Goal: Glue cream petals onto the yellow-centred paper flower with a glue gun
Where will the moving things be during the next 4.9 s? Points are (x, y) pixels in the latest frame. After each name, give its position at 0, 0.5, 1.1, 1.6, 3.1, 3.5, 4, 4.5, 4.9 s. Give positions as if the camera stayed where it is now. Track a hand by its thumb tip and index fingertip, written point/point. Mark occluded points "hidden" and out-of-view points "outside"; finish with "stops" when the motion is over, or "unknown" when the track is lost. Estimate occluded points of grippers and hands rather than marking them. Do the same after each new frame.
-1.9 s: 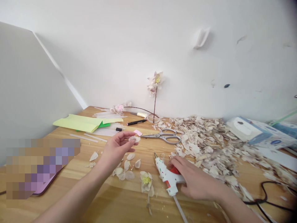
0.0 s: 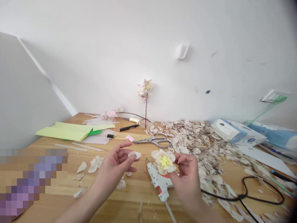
yellow-centred cream flower head: (165, 162) (164, 163) (161, 168) (155, 174) stops
cream petal: (135, 155) (139, 161) (135, 157) (141, 165) (143, 171) (142, 171) (143, 170) (143, 171) hidden
left hand: (138, 153)/(132, 145) (143, 159)/(134, 150) (139, 155)/(130, 146) (143, 164)/(135, 151) (147, 170)/(139, 155) (149, 169)/(140, 157) (147, 169)/(142, 157) (147, 169)/(142, 158) (140, 161)/(140, 156)
right hand: (167, 164)/(180, 163) (165, 168)/(175, 163) (163, 172)/(174, 162) (160, 175)/(169, 166) (159, 175)/(163, 169) (157, 177)/(162, 169) (159, 175)/(161, 168) (159, 177)/(160, 167) (157, 176)/(161, 165)

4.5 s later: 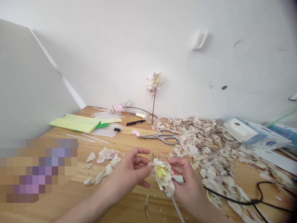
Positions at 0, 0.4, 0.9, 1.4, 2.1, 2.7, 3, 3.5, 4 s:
yellow-centred cream flower head: (161, 172) (162, 170) (165, 165) (166, 165) (165, 162) (166, 162) stops
left hand: (156, 164)/(150, 153) (148, 156)/(148, 151) (145, 150)/(149, 148) (142, 151)/(150, 151) (146, 181)/(143, 148) (148, 188)/(142, 143) (148, 188)/(143, 141) (149, 193)/(142, 143) (150, 190)/(142, 145)
right hand: (167, 173)/(168, 164) (165, 172)/(169, 162) (162, 170)/(172, 160) (160, 171)/(173, 159) (159, 166)/(171, 151) (161, 167)/(173, 151) (161, 166)/(172, 151) (162, 166)/(173, 150) (168, 165)/(175, 149)

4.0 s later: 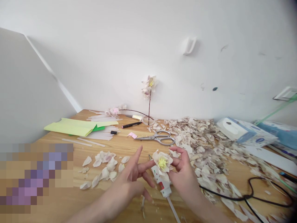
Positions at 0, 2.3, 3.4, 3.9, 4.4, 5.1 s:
yellow-centred cream flower head: (162, 162) hidden (138, 153) stops
cream petal: hidden hidden (113, 156) (140, 177) (143, 176) (148, 171)
left hand: (144, 190)/(137, 146) (129, 186)/(139, 164) (114, 158)/(114, 155) (142, 175)/(139, 163) (141, 168)/(142, 163) (145, 163)/(146, 174)
right hand: (163, 166)/(169, 150) (173, 163)/(164, 154) (185, 189)/(162, 168) (149, 169)/(145, 166) (148, 170)/(150, 165) (156, 178)/(150, 178)

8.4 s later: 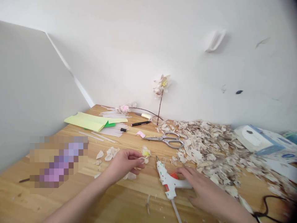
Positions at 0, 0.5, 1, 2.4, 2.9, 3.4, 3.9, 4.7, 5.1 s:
white hot glue gun: (168, 181) (174, 169) hidden (168, 173) (169, 174) (171, 171) (172, 170) stops
yellow-centred cream flower head: (146, 153) (146, 153) (146, 153) (146, 153) (146, 153) (146, 153) (146, 153) (147, 156) (172, 145)
cream petal: (143, 160) (138, 153) (141, 155) (141, 157) (141, 156) (141, 156) (137, 150) (142, 147) (147, 136)
left hand: (146, 160)/(145, 160) (141, 152)/(140, 152) (142, 154)/(139, 155) (143, 155)/(142, 159) (143, 155)/(142, 158) (143, 154)/(142, 158) (138, 148)/(136, 150) (144, 145)/(143, 147) (149, 133)/(149, 132)
right hand: (198, 194)/(176, 175) (181, 179)/(176, 173) unknown

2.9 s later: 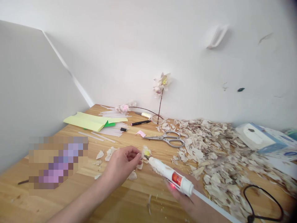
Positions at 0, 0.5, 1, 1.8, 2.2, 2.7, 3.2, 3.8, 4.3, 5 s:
white hot glue gun: (171, 176) (172, 172) (173, 170) (176, 171) stops
yellow-centred cream flower head: (147, 152) (147, 152) (147, 152) (148, 156) (173, 144) (176, 144) (176, 144) (169, 152) (171, 171) (175, 182)
cream petal: (142, 156) (142, 156) (138, 150) (143, 147) (148, 136) (153, 143) (152, 142) (147, 141) (155, 158) (171, 170)
left hand: (143, 155)/(143, 158) (143, 154)/(143, 158) (138, 148)/(136, 150) (144, 145)/(143, 147) (149, 133)/(149, 132) (155, 140)/(155, 139) (156, 141)/(154, 141) (151, 142)/(152, 139) (153, 160)/(162, 163) (162, 174)/(169, 182)

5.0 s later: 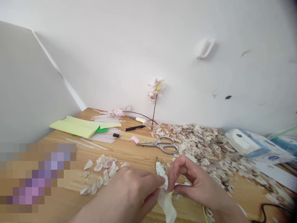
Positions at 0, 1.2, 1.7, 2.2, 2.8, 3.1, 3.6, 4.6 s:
yellow-centred cream flower head: (167, 199) (165, 195) (162, 190) (157, 182) (151, 177) (150, 176) (149, 173) (156, 169)
right hand: (170, 189)/(174, 180) (169, 186)/(173, 170) (164, 184)/(169, 163) (163, 184)/(164, 162) (158, 178)/(159, 164) (157, 177)/(157, 164) (156, 175)/(153, 164) (162, 174)/(161, 165)

